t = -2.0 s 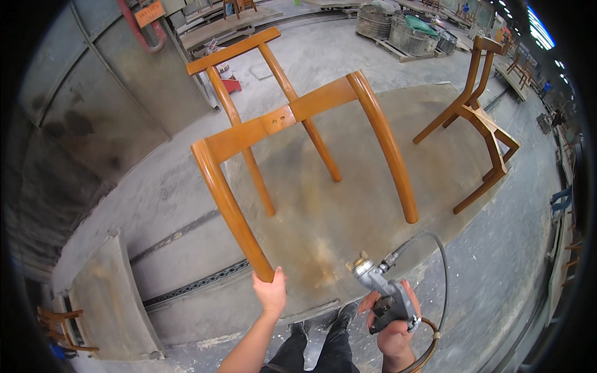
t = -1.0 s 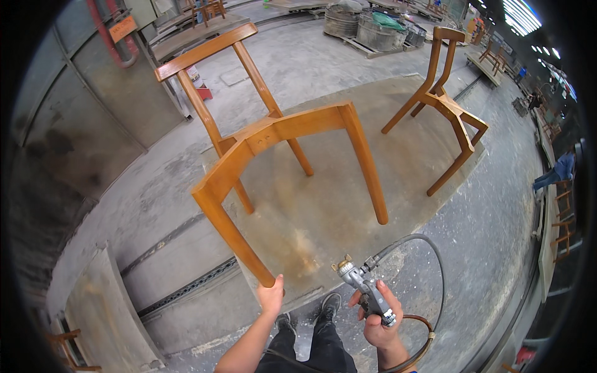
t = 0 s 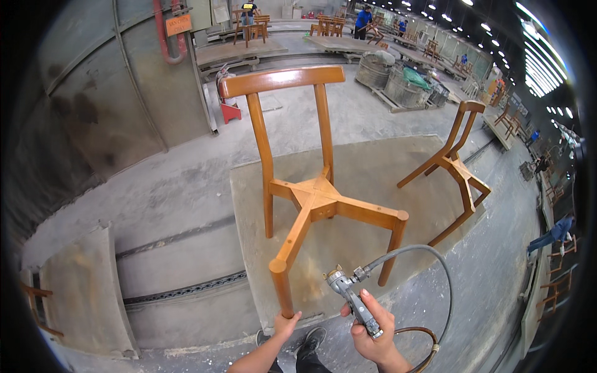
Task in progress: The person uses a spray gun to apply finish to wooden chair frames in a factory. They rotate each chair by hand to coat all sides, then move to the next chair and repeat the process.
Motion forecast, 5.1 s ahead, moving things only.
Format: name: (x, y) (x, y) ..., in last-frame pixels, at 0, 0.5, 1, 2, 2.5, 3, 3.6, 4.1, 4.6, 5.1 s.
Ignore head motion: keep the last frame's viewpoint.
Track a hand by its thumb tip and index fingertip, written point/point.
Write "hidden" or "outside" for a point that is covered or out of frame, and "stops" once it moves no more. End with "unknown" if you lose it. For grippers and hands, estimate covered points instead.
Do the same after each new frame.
metal spray gun with hose: (353, 297) (347, 275) (384, 304) (253, 301) (274, 312) (258, 322) outside outside (419, 340) (550, 187)
wooden chair frame: (314, 193) (322, 207) (324, 212) (340, 219) (348, 207) stops
left hand: (300, 313)/(291, 314) (304, 312)/(294, 310) (306, 314)/(294, 309) (329, 314)/(314, 302) (318, 302)/(308, 288) (250, 369)/outside (220, 358)/(228, 369) (212, 359)/(221, 370) (319, 357)/(321, 360) (426, 323)/(421, 323)
right hand: (348, 331)/(365, 288) (328, 308)/(360, 270) (357, 331)/(392, 298) (251, 315)/(251, 290) (267, 331)/(272, 303) (250, 345)/(249, 319) outside/(262, 372) outside (407, 350)/(423, 328) (559, 227)/(540, 162)

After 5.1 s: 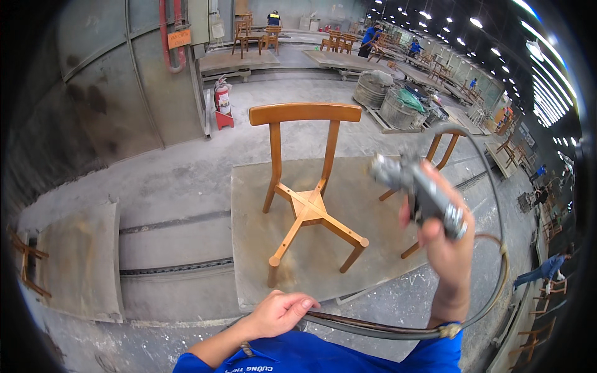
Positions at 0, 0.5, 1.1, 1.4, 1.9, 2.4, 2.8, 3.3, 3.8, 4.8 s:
metal spray gun with hose: (418, 189) (378, 52) (468, 179) (451, 218) (436, 237) (433, 230) (414, 229) (392, 246) (349, 274) (276, 273)
wooden chair frame: (308, 205) (308, 205) (308, 205) (308, 205) (308, 205) (308, 205) (308, 205) (310, 206) (335, 200) (347, 195)
left hand: (310, 302)/(315, 306) (309, 268)/(312, 269) (352, 277)/(350, 277) (349, 290)/(349, 286) (338, 293)/(338, 291) (320, 286)/(321, 295) (305, 293)/(307, 302) (293, 242)/(284, 250) (336, 235)/(334, 248) (222, 291)/(222, 296)
right hand: (421, 232)/(417, 166) (363, 40)/(374, 60) (477, 177)/(465, 180) (459, 222)/(446, 217) (444, 245)/(435, 229) (444, 239)/(422, 235) (428, 237)/(402, 235) (399, 260)/(399, 238) (335, 302)/(357, 272) (256, 302)/(273, 265)

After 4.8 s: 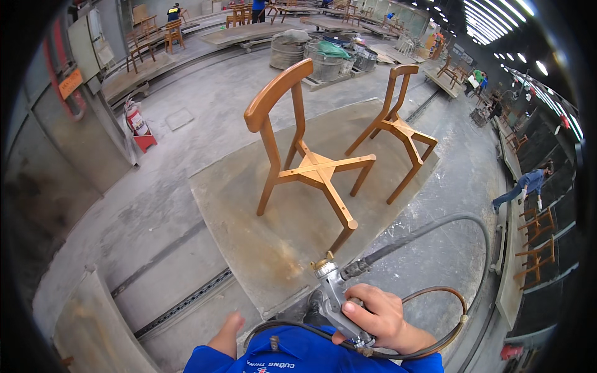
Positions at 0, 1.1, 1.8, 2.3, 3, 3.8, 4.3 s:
metal spray gun with hose: (336, 303) (378, 209) (319, 284) (294, 317) (259, 336) (317, 276) (295, 263)
left hand: (238, 310)/(240, 314) (239, 294)/(248, 302) (215, 320)/(220, 320) (231, 364)/(240, 367) outside (177, 338)/(184, 344) (172, 323)/(177, 330)
right hand: (327, 337)/(336, 302) (367, 222)/(385, 196) (311, 287)/(315, 274) (295, 316)/(288, 307) (255, 344)/(255, 324) (303, 288)/(325, 272) (284, 270)/(302, 262)

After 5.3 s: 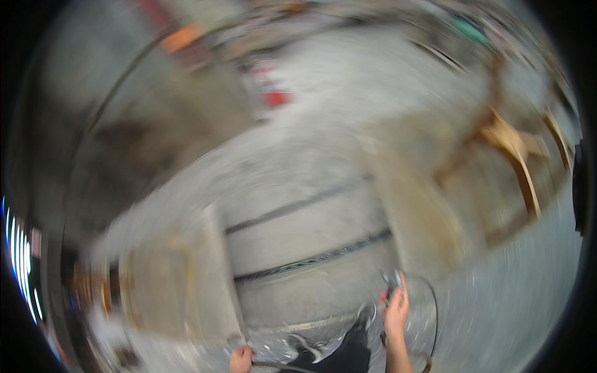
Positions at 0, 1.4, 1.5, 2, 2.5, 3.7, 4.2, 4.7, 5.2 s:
metal spray gun with hose: (392, 284) (114, 356) (112, 360) (108, 362) (102, 355) (90, 330) (93, 330) stops
wooden chair frame: (101, 289) (101, 289) (101, 289) (101, 289) (101, 289) (104, 295) (107, 301) (102, 297) (102, 297)
left hand: (252, 346)/(254, 351) (116, 367)/(111, 364) (107, 360)/(102, 356) (101, 359)/(98, 356) (99, 355)/(97, 353) (111, 308)/(113, 305) (118, 314)/(119, 316) (116, 304)/(123, 303) (93, 291)/(95, 291)
right hand: (395, 289)/(399, 276) (120, 358)/(125, 360) (116, 360)/(118, 359) (106, 360)/(107, 357) (107, 357)/(107, 355) (90, 331)/(93, 332) stops

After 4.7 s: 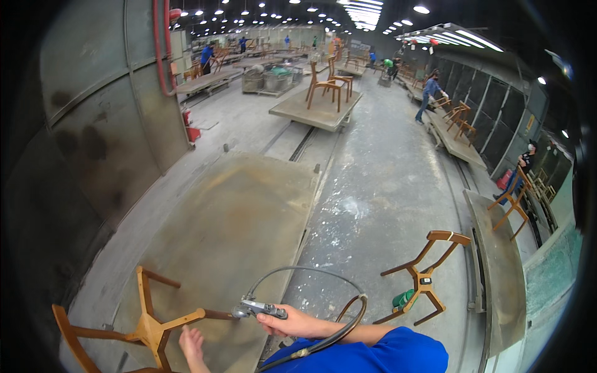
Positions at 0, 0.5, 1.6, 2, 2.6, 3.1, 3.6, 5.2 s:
metal spray gun with hose: (259, 310) (256, 311) (300, 299) (305, 306) (311, 322) (292, 330) (283, 335) outside
wooden chair frame: (149, 330) (149, 330) (139, 317) (142, 315) (138, 325) (137, 327) (137, 325) (138, 316)
left hand: (183, 327)/(187, 328) (118, 352)/(121, 353) (81, 331)/(84, 334) unknown
right hand: (257, 317)/(262, 325) (253, 314)/(253, 326) (300, 299)/(299, 314) (317, 311)/(304, 319) (318, 327)/(311, 333) (304, 342)/(299, 340) (291, 348)/(293, 342) outside

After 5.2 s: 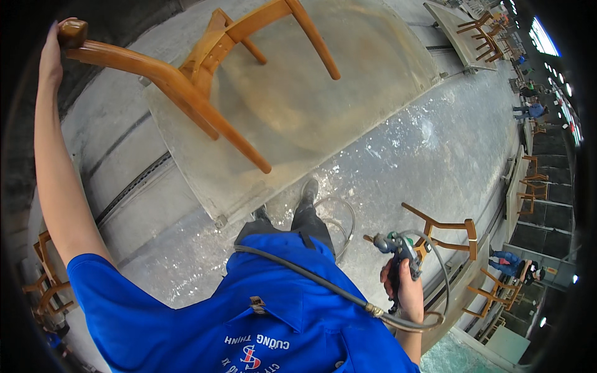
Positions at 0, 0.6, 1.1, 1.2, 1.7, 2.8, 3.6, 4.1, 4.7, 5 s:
metal spray gun with hose: (401, 252) (449, 225) (454, 184) (452, 184) (453, 196) (468, 220) (461, 190) (432, 116) (336, 90) (324, 70)
wooden chair frame: (205, 58) (223, 48) (223, 46) (224, 46) (254, 28) (371, 66) (269, 27) (245, 23) (246, 2) (248, 3)
right hand: (407, 259)/(387, 269) (455, 256)/(427, 234) (453, 192)/(434, 200) (452, 187)/(433, 197) (463, 206)/(432, 203) (469, 224)/(453, 216) (468, 196)/(446, 191) (435, 118)/(424, 128) (343, 94)/(333, 104) (332, 72)/(316, 80)

